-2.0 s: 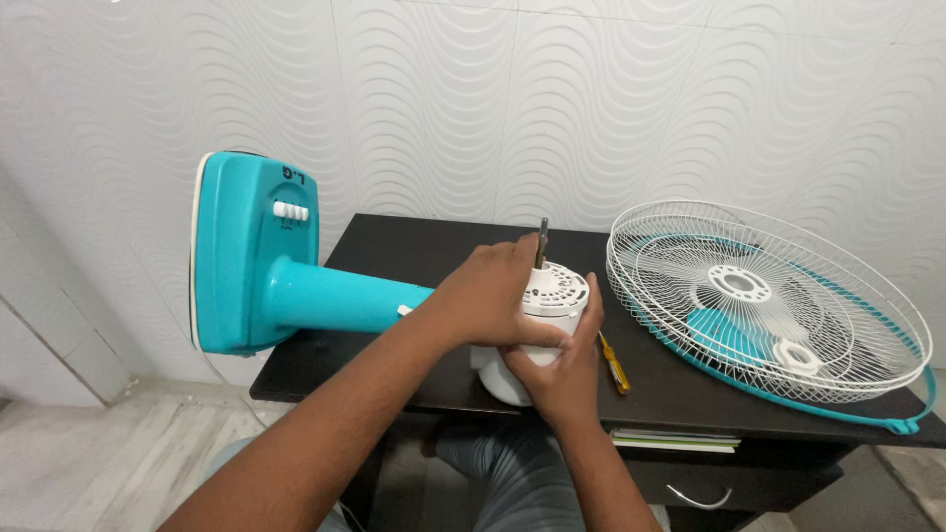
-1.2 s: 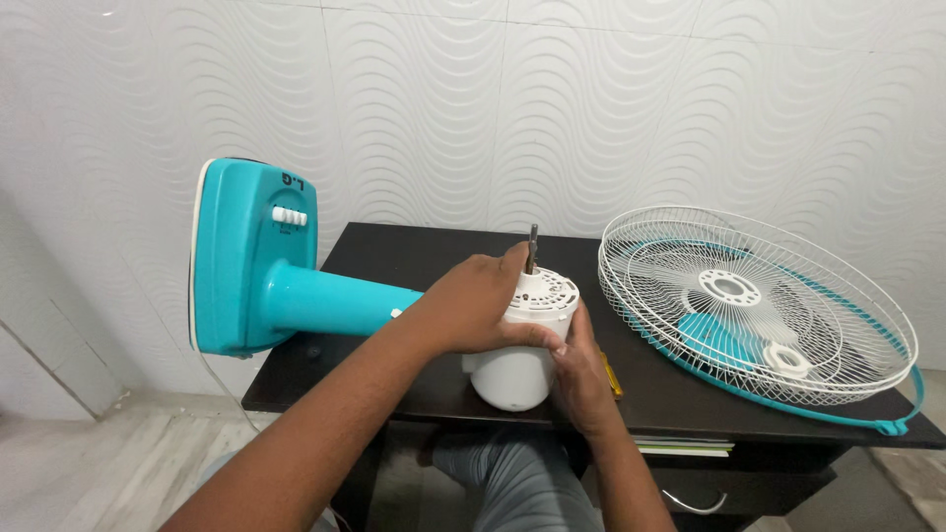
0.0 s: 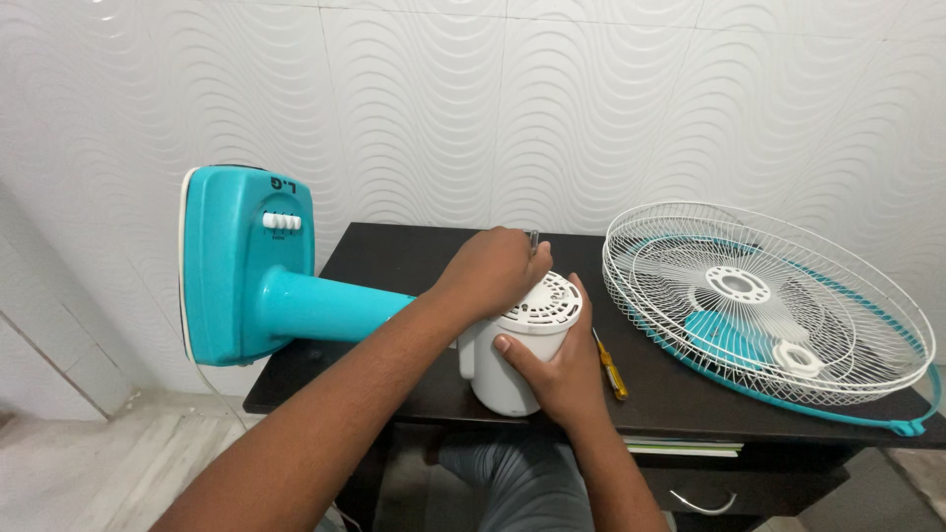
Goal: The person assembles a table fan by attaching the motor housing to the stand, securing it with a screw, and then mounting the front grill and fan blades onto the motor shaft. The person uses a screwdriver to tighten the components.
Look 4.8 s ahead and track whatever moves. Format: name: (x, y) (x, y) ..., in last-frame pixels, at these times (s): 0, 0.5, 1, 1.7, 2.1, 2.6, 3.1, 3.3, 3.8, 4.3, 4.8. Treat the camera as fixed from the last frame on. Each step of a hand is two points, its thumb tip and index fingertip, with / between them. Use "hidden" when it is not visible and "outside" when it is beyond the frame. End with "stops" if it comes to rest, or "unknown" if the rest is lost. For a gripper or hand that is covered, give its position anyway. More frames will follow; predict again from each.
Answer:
teal table fan body with white motor housing: (367, 313) (358, 315) (325, 301) (327, 305) (331, 304) (325, 307) (319, 310) (319, 310) (317, 314) (321, 314) (314, 326)
left hand: (546, 248)/(521, 279) (545, 253)/(515, 283) (479, 338)/(497, 279) (479, 325)/(497, 281) (486, 318)/(501, 277) (476, 339)/(506, 282) (485, 337)/(498, 264) (482, 340)/(496, 265) (479, 329)/(499, 267) (477, 328)/(491, 270) (486, 280)/(492, 301)
right hand: (503, 341)/(575, 279) (503, 346)/(566, 275) (514, 338)/(571, 278) (496, 327)/(579, 267) (497, 322)/(578, 268) (499, 335)/(579, 281) (501, 344)/(583, 280) (509, 336)/(562, 280) (490, 328)/(529, 266) (491, 336)/(522, 266) (486, 354)/(518, 270)

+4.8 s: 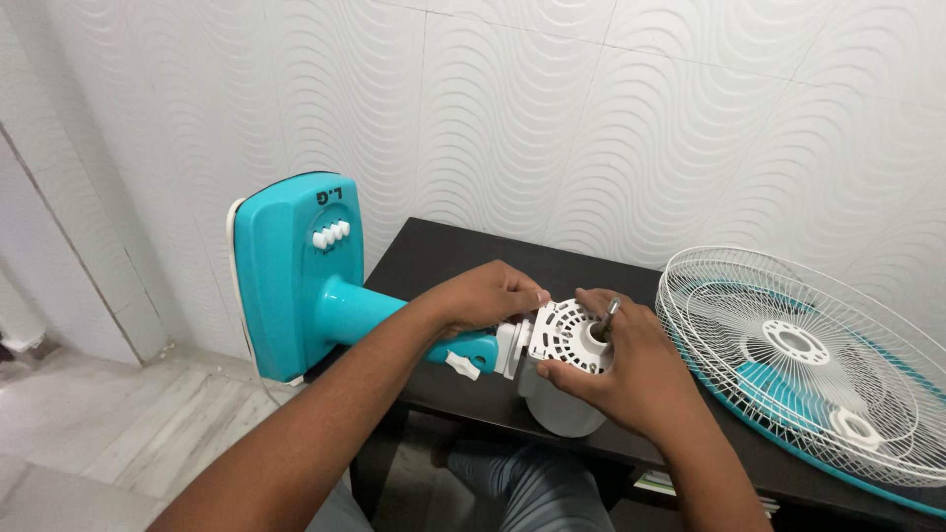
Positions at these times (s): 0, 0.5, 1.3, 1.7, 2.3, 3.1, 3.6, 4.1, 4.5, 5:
teal table fan body with white motor housing: (377, 315) (375, 320) (377, 323) (379, 324) (400, 327) (416, 325) (415, 335) (400, 363) (398, 366) (398, 342)
left hand: (549, 299)/(549, 320) (542, 308)/(550, 309) (545, 323)/(546, 323) (547, 324)/(548, 322) (545, 308)/(553, 293) (633, 361)/(612, 312) (641, 374)/(622, 326) (614, 381)/(595, 342) (609, 385)/(592, 346) (590, 391)/(594, 350)
right hand: (543, 372)/(584, 294) (539, 387)/(576, 293) (541, 391)/(578, 298) (538, 392)/(578, 298) (558, 397)/(632, 310) (594, 381)/(648, 329) (614, 400)/(637, 358) (616, 423)/(632, 378) (616, 428)/(627, 375) (614, 382)/(591, 353)

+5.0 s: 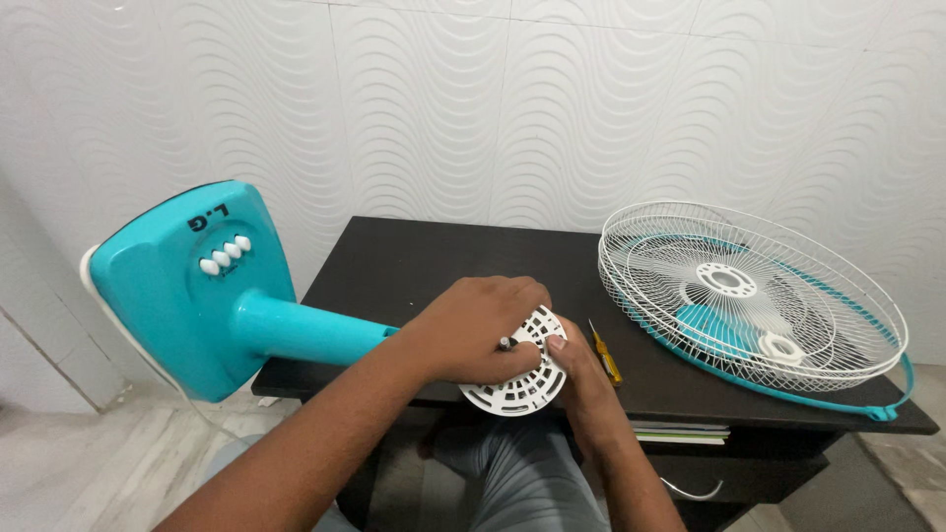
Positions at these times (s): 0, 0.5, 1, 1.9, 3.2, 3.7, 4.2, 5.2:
teal table fan body with white motor housing: (343, 338) (346, 321) (346, 316) (269, 426) (410, 473) (399, 488) (398, 472) (384, 458)
left hand: (532, 353)/(533, 315) (528, 343)/(541, 306) (537, 308)/(542, 288) (514, 266)/(496, 261) (499, 301)/(489, 291) (499, 305)/(484, 290) (484, 296)/(483, 288) (427, 315)/(409, 242)
right hand: (556, 342)/(538, 320) (552, 333)/(533, 315) (535, 351)/(548, 307) (539, 305)/(522, 296) (545, 319)/(556, 295) (540, 317)/(536, 289) (530, 346)/(553, 302) (550, 354)/(575, 312)

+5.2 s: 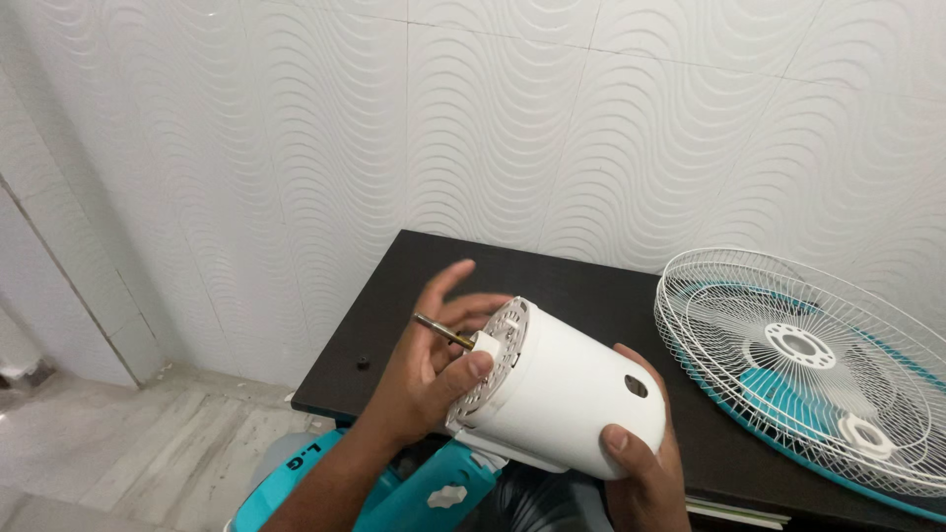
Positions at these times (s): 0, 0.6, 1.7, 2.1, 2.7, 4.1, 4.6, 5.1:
teal table fan body with white motor housing: (418, 499) (422, 507) (408, 505) (399, 498) (424, 485) (426, 499) (436, 519) (442, 517)
left hand: (483, 357)/(466, 270) (516, 439)/(515, 307) (456, 331)/(451, 290) (397, 250)/(417, 241) (456, 254)/(496, 271) (499, 346)/(485, 301) (487, 377)/(492, 346) (492, 402)/(484, 374)
right hand: (605, 410)/(628, 360) (629, 403)/(634, 364) (625, 405)/(635, 360) (579, 369)/(601, 324) (505, 397)/(575, 301) (539, 384)/(603, 324) (551, 390)/(598, 335) (577, 400)/(615, 339)

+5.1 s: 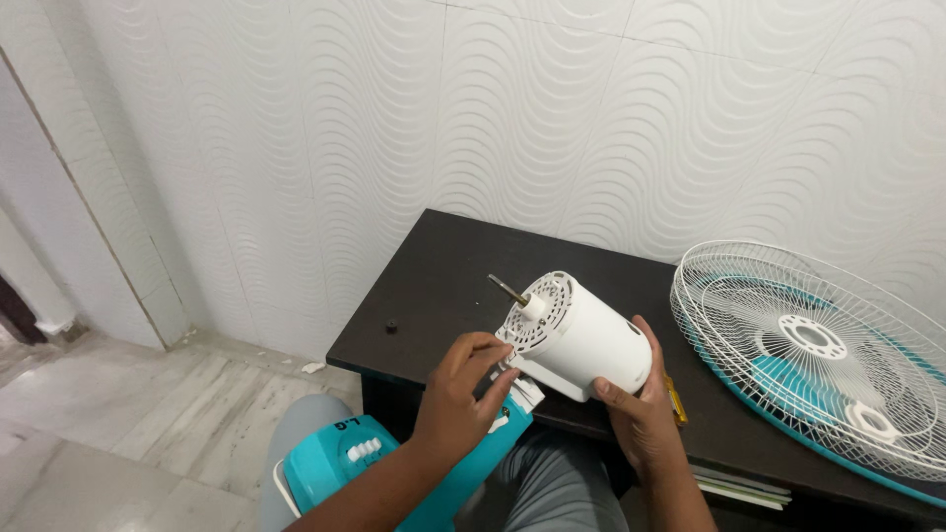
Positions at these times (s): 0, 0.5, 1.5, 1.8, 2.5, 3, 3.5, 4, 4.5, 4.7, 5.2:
teal table fan body with white motor housing: (463, 482) (466, 483) (447, 453) (363, 355) (412, 295) (414, 295) (417, 290) (432, 288) (462, 295) stops
yellow-handled screwdriver: (674, 398) (674, 398) (674, 398) (674, 398) (674, 398) (665, 374) (636, 389) (639, 380) (634, 393) (634, 403) (631, 403)
left hand: (515, 376)/(509, 349) (520, 375)/(514, 349) (564, 379)/(514, 326) (541, 360)/(512, 293) (528, 313)/(536, 271) (519, 317)/(525, 274) (518, 315)/(520, 257) (546, 321)/(554, 270) (566, 325)/(586, 276) (562, 328)/(584, 270) (559, 333)/(584, 266)
right hand: (597, 379)/(635, 326) (608, 370)/(632, 332) (615, 368)/(614, 331) (573, 375)/(585, 338) (570, 377)/(588, 340) (669, 386)/(665, 370) (636, 401)/(643, 392) (643, 395)/(642, 380) (635, 400)/(640, 397) (627, 403)/(642, 393) (621, 414)/(635, 392)

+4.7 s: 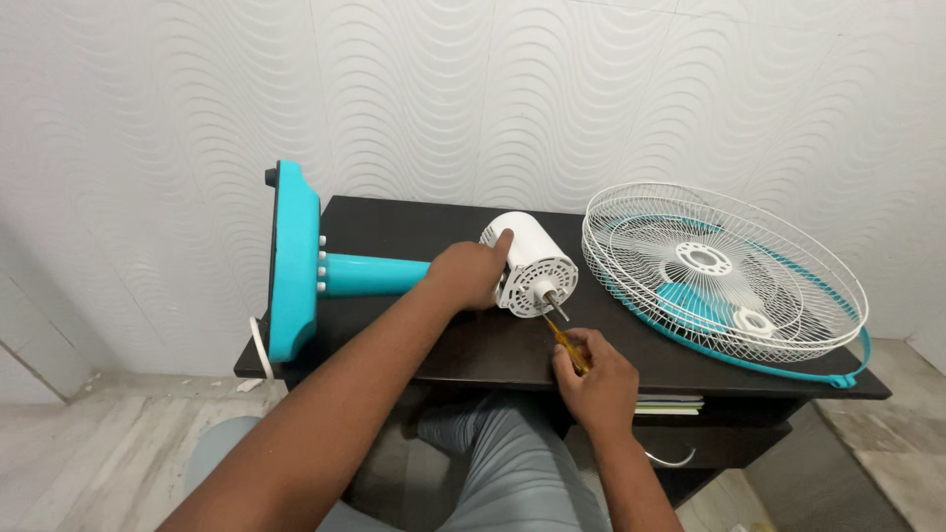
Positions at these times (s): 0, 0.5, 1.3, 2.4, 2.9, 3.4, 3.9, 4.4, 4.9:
teal table fan body with white motor housing: (392, 275) (391, 275) (390, 278) (386, 285) (388, 287) (389, 285) (388, 285) (383, 281) (372, 277)
yellow-handled screwdriver: (563, 341) (560, 341) (555, 336) (547, 328) (551, 337) (548, 327) (546, 322) (549, 322) (601, 311)
right hand: (559, 344)/(571, 333) (555, 355)/(565, 333) (550, 346)/(557, 331) (548, 334)/(556, 349) (539, 341)/(565, 340) (546, 331)/(554, 341) (555, 323)/(547, 341) (550, 325)/(546, 346) (602, 328)/(617, 302)

